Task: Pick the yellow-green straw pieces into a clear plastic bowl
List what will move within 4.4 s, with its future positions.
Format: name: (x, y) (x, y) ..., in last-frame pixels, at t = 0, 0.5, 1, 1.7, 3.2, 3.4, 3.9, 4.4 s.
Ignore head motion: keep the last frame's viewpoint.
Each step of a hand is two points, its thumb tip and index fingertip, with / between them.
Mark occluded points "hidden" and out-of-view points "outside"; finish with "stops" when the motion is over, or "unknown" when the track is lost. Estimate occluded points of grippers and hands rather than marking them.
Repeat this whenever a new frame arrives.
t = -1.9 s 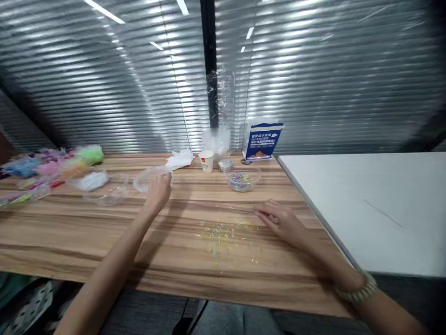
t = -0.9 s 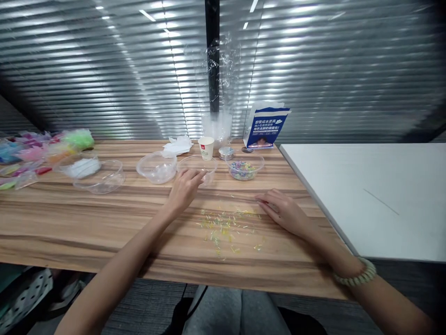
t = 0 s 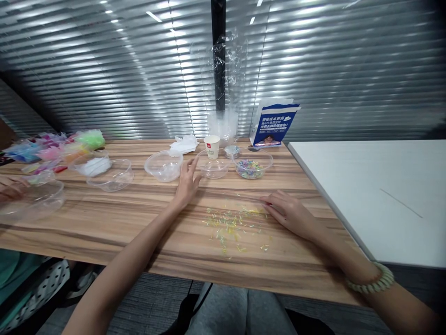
pile of yellow-green straw pieces: (231, 224) (231, 224) (235, 228) (250, 223) (233, 211) (236, 211) (232, 213) (233, 214)
left hand: (199, 174)/(201, 160) (212, 187)/(211, 181) (237, 203)/(247, 206) (251, 246)/(250, 204) (232, 204)/(234, 184) (233, 218)/(241, 196) (223, 227)/(238, 204) (222, 217)/(233, 212)
right hand: (267, 206)/(259, 205) (261, 208)/(252, 193) (244, 207)/(237, 192) (254, 243)/(255, 209) (232, 226)/(233, 189) (240, 216)/(237, 196) (245, 221)/(237, 216) (248, 215)/(242, 217)

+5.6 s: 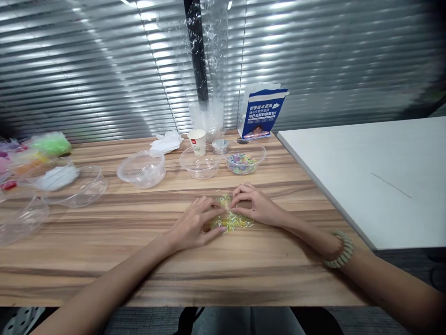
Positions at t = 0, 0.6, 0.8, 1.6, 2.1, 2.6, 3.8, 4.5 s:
left hand: (224, 229)/(230, 213) (227, 209)/(228, 213) (226, 210)/(229, 215) (233, 210)/(229, 199) (232, 208)/(236, 202) (233, 208)/(235, 207) (230, 201)/(228, 202) (237, 216)/(236, 210)
right hand: (232, 210)/(230, 210) (237, 206)/(236, 210) (237, 208)/(236, 209) (239, 207)/(238, 203) (237, 210)/(235, 206) (237, 209)/(234, 209) (244, 197)/(239, 196) (284, 262)/(287, 272)

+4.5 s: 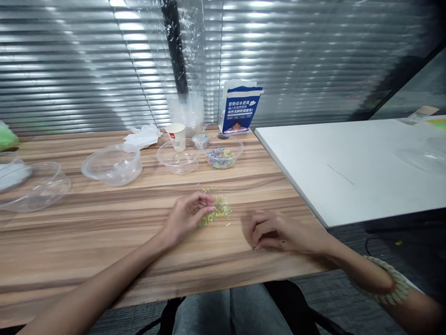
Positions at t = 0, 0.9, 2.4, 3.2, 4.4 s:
clear plastic bowl: (179, 157) (179, 157) (175, 159) (194, 180) (214, 163)
left hand: (214, 208)/(214, 203) (204, 200)/(205, 193) (193, 194)/(195, 189) (192, 189)/(195, 185) (184, 206)/(188, 205)
right hand: (255, 246)/(258, 255) (209, 196)/(210, 192) (190, 164)/(186, 155) (217, 204)/(211, 200) (236, 184)/(233, 179)

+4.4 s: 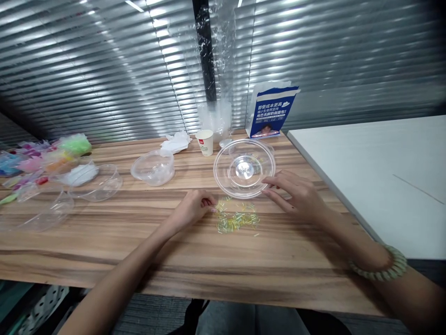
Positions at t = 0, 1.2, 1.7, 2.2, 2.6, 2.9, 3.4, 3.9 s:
clear plastic bowl: (244, 168) (238, 176) (227, 187) (244, 168) (244, 168) (245, 168) (233, 180) (250, 161)
left hand: (211, 208)/(215, 207) (222, 197)/(216, 193) (218, 196)/(230, 195) (219, 203)/(216, 203) (217, 216)/(215, 216) (216, 204)/(215, 207) (218, 193)/(218, 195) (216, 187)/(219, 184)
right hand: (267, 191)/(263, 185) (257, 200)/(256, 195) (251, 214)/(248, 208) (262, 197)/(259, 192) (261, 197)/(259, 192) (261, 197)/(259, 194) (252, 210)/(251, 206) (264, 194)/(263, 190)

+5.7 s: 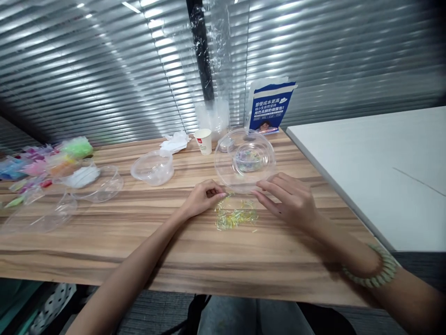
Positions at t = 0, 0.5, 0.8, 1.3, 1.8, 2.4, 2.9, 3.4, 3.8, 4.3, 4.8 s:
clear plastic bowl: (245, 160) (244, 162) (244, 162) (244, 163) (243, 164) (242, 165) (242, 165) (228, 179) (230, 178) (241, 165) (240, 166)
left hand: (226, 195)/(225, 196) (223, 200)/(226, 197) (225, 203)/(226, 199) (226, 200)/(229, 200) (224, 200)/(227, 200) (223, 199)/(226, 201) (221, 191)/(223, 192) (222, 191)/(224, 192) (221, 194)/(230, 194) (221, 208)/(225, 213) (214, 208)/(220, 214)
right hand: (258, 193)/(257, 191) (257, 194)/(255, 191) (257, 194)/(256, 191) (257, 194)/(256, 193) (255, 195)/(255, 193) (255, 195)/(255, 194) (256, 196)/(255, 194) (251, 208)/(249, 204) (251, 206)/(249, 201) (256, 197)/(255, 194) (256, 197)/(254, 195)

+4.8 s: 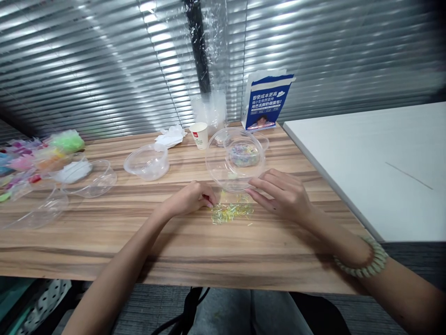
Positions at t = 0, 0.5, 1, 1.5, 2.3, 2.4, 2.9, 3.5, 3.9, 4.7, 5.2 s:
clear plastic bowl: (236, 159) (235, 160) (230, 167) (232, 163) (232, 164) (233, 164) (234, 163) (222, 175) (222, 176) (229, 164) (236, 162)
left hand: (209, 202)/(216, 207) (216, 198)/(218, 203) (216, 185)/(215, 187) (213, 182)/(216, 180) (213, 209)/(215, 211) (213, 207)/(215, 210) (215, 199)/(218, 202) (224, 195)/(222, 189) (215, 187)/(226, 185) (208, 177)/(215, 168) (216, 197)/(224, 200)
right hand: (251, 190)/(249, 188) (251, 190)/(249, 188) (248, 196)/(246, 193) (249, 194)/(247, 190) (248, 193)/(247, 191) (248, 194)/(248, 191) (249, 192)/(248, 190) (245, 201)/(244, 199) (245, 203)/(244, 202) (252, 191)/(250, 191) (259, 179)/(259, 181)

